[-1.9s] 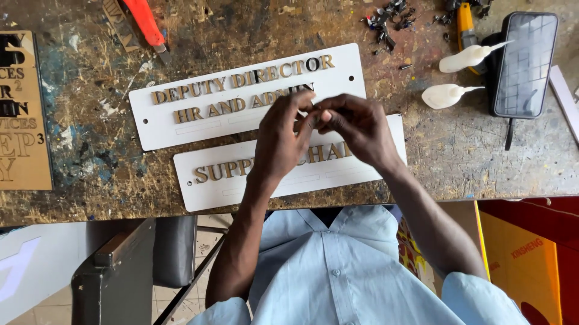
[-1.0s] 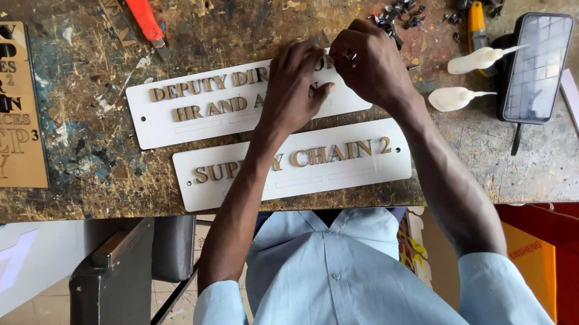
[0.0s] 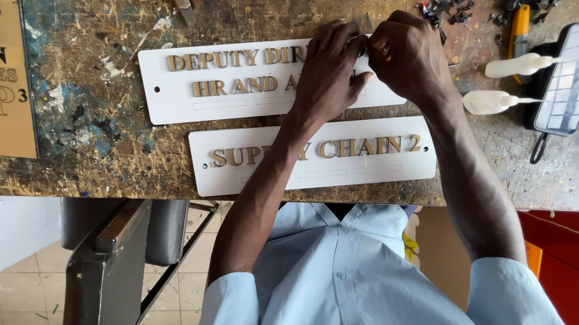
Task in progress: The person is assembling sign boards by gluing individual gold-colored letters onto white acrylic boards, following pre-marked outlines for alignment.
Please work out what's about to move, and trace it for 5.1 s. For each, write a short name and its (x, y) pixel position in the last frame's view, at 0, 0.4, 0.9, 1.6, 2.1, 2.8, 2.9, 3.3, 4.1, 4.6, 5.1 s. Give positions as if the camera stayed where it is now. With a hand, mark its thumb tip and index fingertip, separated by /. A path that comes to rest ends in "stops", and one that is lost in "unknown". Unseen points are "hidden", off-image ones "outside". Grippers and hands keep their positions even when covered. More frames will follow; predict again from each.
tan R-shaped backing paper: hidden hidden hidden hidden hidden (374, 50) (376, 49) (393, 48) (404, 72) (386, 107) (379, 119)
left hand: (373, 76)/(363, 42) (373, 77)/(363, 42) (367, 73)/(365, 42) (373, 76)/(364, 41) (366, 74)/(363, 48) (376, 78)/(364, 43) (375, 77)/(365, 43) (375, 77)/(365, 43) (397, 85)/(400, 57) (376, 116)/(389, 108) (371, 137)/(384, 112)
right hand: (379, 48)/(372, 50) (381, 47)/(373, 51) (378, 49)/(373, 49) (372, 48)/(371, 50) (378, 47)/(380, 57) (388, 44)/(390, 50) (394, 43)/(395, 49) (399, 47)/(400, 52) (413, 77)/(410, 81) (395, 112)/(384, 101) (387, 116)/(373, 101)

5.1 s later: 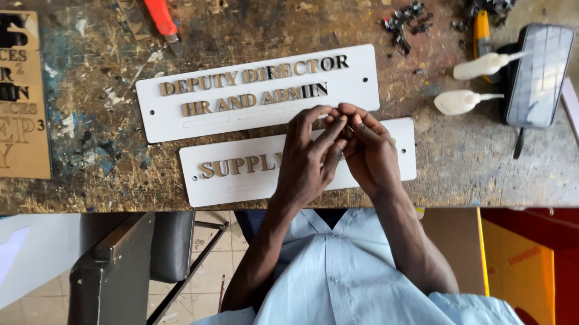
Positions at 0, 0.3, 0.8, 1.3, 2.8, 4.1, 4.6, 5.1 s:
left hand: (340, 139)/(347, 116) (342, 134)/(346, 127) (351, 130)/(358, 117) (293, 111)/(298, 102) (284, 108)/(280, 92) stops
right hand: (356, 120)/(343, 107) (364, 120)/(342, 105) (355, 132)/(355, 118) (420, 50)/(415, 26) (302, 84)/(300, 85) (301, 89)/(299, 87) (299, 85)/(296, 86) (292, 84)/(290, 87)

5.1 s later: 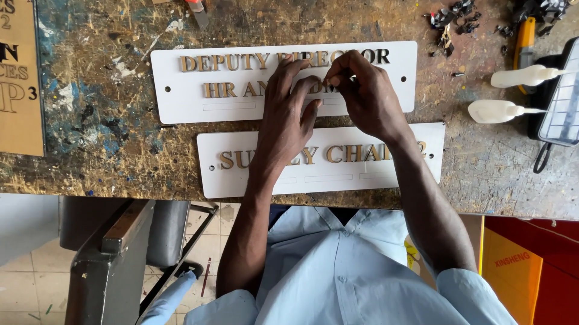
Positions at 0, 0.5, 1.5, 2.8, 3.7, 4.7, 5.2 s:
tan M-shaped backing paper: (327, 83) (424, 59) hidden hidden hidden hidden hidden
left hand: (317, 100)/(318, 86) (320, 97)/(321, 84) (314, 98)/(306, 62) (302, 95)/(307, 60) (304, 96)/(306, 60) (304, 96)/(303, 61) (306, 94)/(297, 53)
right hand: (336, 77)/(335, 80) (438, 49)/(430, 41) (318, 76)/(317, 79) (320, 77)/(314, 78) (313, 78)/(313, 79) (315, 74)/(311, 76) (311, 79)/(314, 77)

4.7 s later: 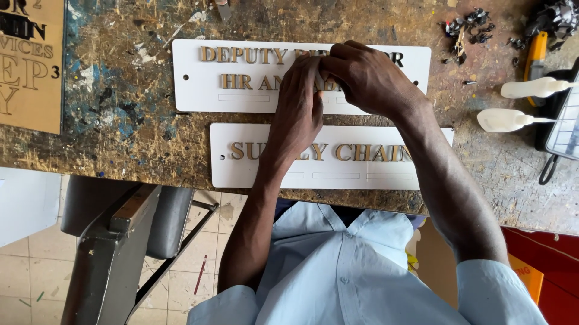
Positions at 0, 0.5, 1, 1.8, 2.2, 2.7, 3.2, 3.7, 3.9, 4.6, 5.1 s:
tan D-shaped backing paper: (328, 84) (328, 83) (329, 85) hidden hidden hidden (478, 55) stops
left hand: (319, 94)/(321, 59) (320, 92)/(316, 51) (320, 93)/(317, 53) (320, 91)/(324, 57) (323, 93)/(322, 57) (293, 94)/(291, 70) (298, 95)/(291, 70) (295, 98)/(290, 72) (296, 97)/(291, 72) (296, 98)/(289, 72) (255, 94)/(239, 65)
right hand: (330, 73)/(327, 75) (326, 77)/(329, 75) (341, 75)/(334, 69) (503, 48)/(510, 47) (495, 53)/(501, 48) (457, 53)/(451, 46) (320, 77)/(316, 79) (319, 78)/(317, 81) (319, 77)/(317, 81) stops

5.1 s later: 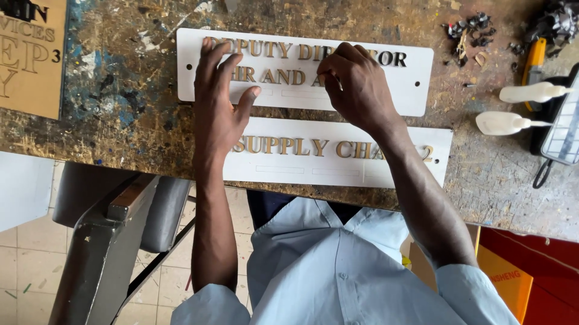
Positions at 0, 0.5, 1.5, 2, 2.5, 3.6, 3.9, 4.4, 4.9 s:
tan A-shaped backing paper: (317, 80) (317, 80) (317, 80) (318, 79) (320, 80) (475, 51) hidden hidden hidden
right hand: (327, 72)/(323, 75) (326, 73)/(320, 77) (330, 74)/(322, 76) (327, 77)/(323, 76) (331, 77)/(326, 77) (478, 60)/(477, 49) (334, 81)/(331, 79) (300, 68)/(299, 72) (300, 69)/(299, 73)

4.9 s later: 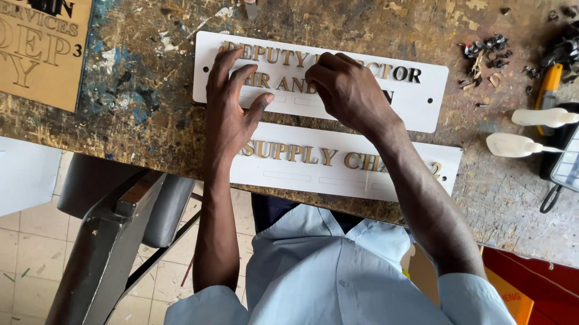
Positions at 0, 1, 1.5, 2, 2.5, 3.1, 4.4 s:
tan D-shaped backing paper: (311, 88) (312, 88) (311, 87) (332, 91) (506, 78) hidden hidden
right hand: (314, 79)/(313, 83) (315, 77)/(316, 80) (328, 76)/(315, 77) (346, 79)/(340, 86) (518, 79)/(524, 78) (388, 86)/(386, 81) (304, 73)/(296, 77)

